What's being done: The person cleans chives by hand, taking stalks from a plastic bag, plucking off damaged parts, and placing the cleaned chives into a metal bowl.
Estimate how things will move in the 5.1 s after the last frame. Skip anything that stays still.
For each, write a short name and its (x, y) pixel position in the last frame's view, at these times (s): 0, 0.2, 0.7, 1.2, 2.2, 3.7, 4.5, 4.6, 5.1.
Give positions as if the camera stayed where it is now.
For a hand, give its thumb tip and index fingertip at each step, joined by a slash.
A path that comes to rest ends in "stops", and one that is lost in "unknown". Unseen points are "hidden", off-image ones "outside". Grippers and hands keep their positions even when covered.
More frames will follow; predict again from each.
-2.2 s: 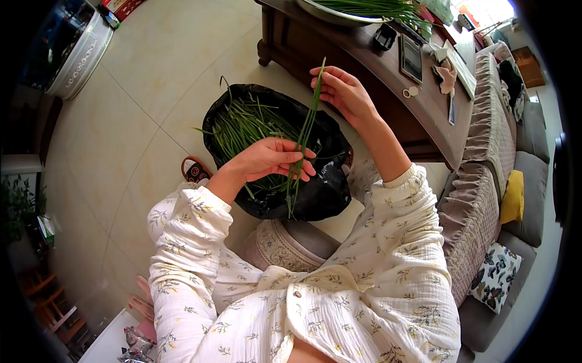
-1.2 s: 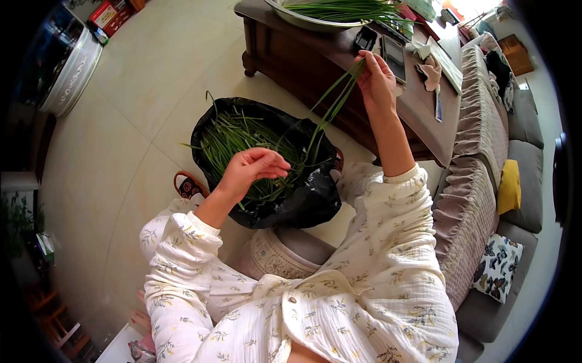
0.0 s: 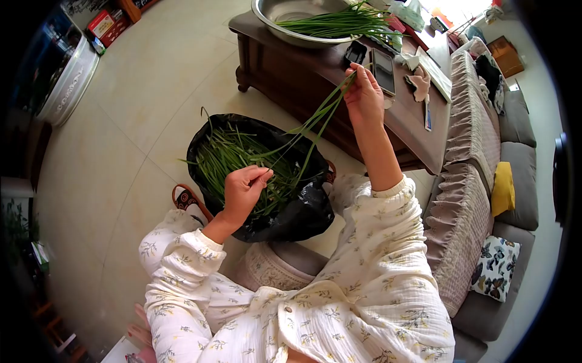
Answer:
thin green chive stalk: (316, 118) (331, 118) (282, 167) (266, 173) (260, 178) (272, 181) (283, 181) (285, 183) (283, 179)
left hand: (270, 174)/(269, 173) (263, 176)/(265, 171) (258, 146)/(266, 142) (255, 151)/(259, 151) (247, 145)/(250, 145) (242, 141)/(246, 149) (234, 138)/(234, 144) (226, 134)/(228, 141) (244, 142)/(247, 148)
right hand: (361, 67)/(354, 65) (374, 66)/(366, 61) (293, 118)/(271, 127) (264, 134)/(257, 142) (257, 151)/(257, 158) (255, 155)/(252, 165) (255, 158)/(258, 174) (257, 160)/(258, 176) (258, 155)/(257, 172)

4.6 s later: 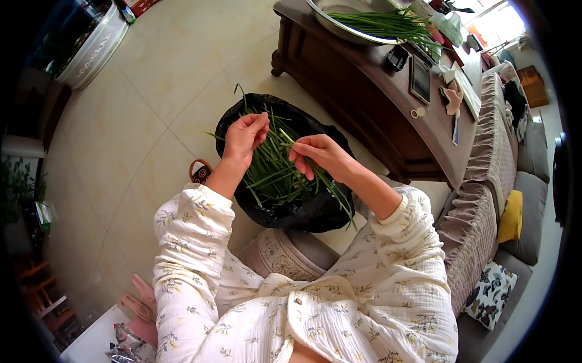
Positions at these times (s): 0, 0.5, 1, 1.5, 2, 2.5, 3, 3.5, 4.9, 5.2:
thin green chive stalk: (320, 172) (319, 168) (328, 154) (351, 134) (401, 18) hidden hidden hidden hidden hidden
thick chive stalk with pale base: hidden hidden hidden hidden hidden hidden hidden hidden (341, 189) (291, 172)
left hand: (265, 113)/(265, 121) (284, 124)/(285, 131) (277, 124)/(279, 127) (330, 196)/(331, 206) (283, 153)/(280, 144) (231, 119)/(226, 112) (218, 125)/(217, 120) (203, 132)/(204, 126) (263, 123)/(271, 119) (282, 138)/(289, 137)
right hand: (295, 145)/(293, 160) (297, 140)/(294, 156) (317, 115)/(309, 128) (373, 78)/(360, 80) (371, 5)/(363, 3) (339, 6)/outside (251, 125)/(254, 122) (237, 133)/(238, 131) (355, 134)/(337, 137) (295, 153)/(292, 158)

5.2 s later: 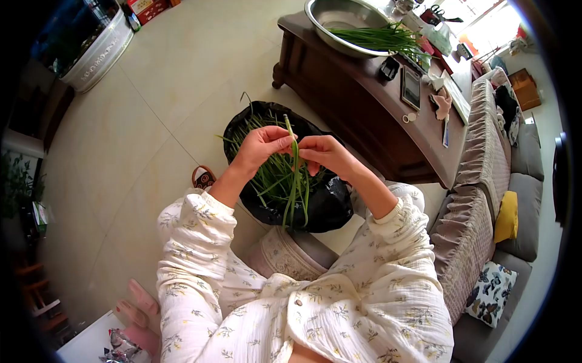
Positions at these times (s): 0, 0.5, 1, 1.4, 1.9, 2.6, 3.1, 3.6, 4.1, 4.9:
thick chive stalk with pale base: (296, 168) (303, 172) (306, 172) (313, 172) stops
left hand: (290, 137)/(295, 137) (294, 143)/(296, 144) (295, 145)/(295, 151) (285, 135)/(285, 138) (294, 146)/(291, 140) (295, 139)/(295, 140) (296, 143)/(294, 144) (292, 141)/(292, 142) (272, 129)/(270, 130) (287, 144)/(285, 143)
right hand: (301, 151)/(297, 156) (304, 152)/(302, 154) (300, 149)/(303, 153) (304, 149)/(304, 154) (307, 143)/(306, 149) (301, 148)/(307, 152) (302, 153)/(310, 151) (302, 152)/(309, 149) (303, 156)/(310, 156) (304, 149)/(306, 153)

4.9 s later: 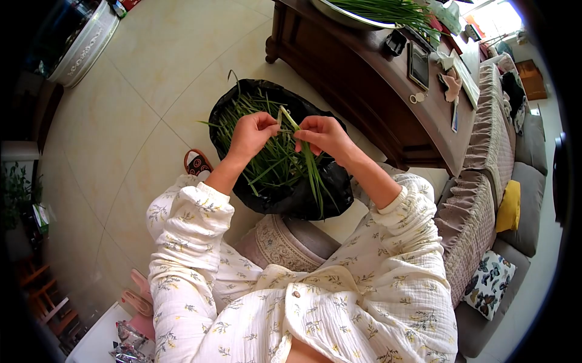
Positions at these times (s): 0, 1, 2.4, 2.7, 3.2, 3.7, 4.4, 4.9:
left hand: (278, 127)/(276, 126) (286, 127)/(282, 126) (287, 117)/(288, 121) (285, 119)/(281, 119) (288, 122)/(290, 126) (288, 125)/(288, 124) (266, 118)/(262, 118) (280, 124)/(278, 124)
right hand: (298, 134)/(300, 138) (303, 126)/(297, 133) (297, 131)/(289, 146) (296, 131)/(293, 144) (293, 136)/(289, 146) (293, 137)/(291, 145) (295, 140)/(293, 150) (298, 134)/(291, 145)

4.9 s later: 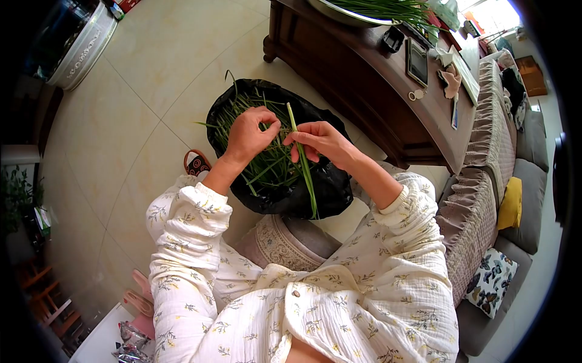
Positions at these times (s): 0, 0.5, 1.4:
left hand: (277, 124)/(275, 123) (275, 120)/(276, 115) (286, 121)/(289, 122)

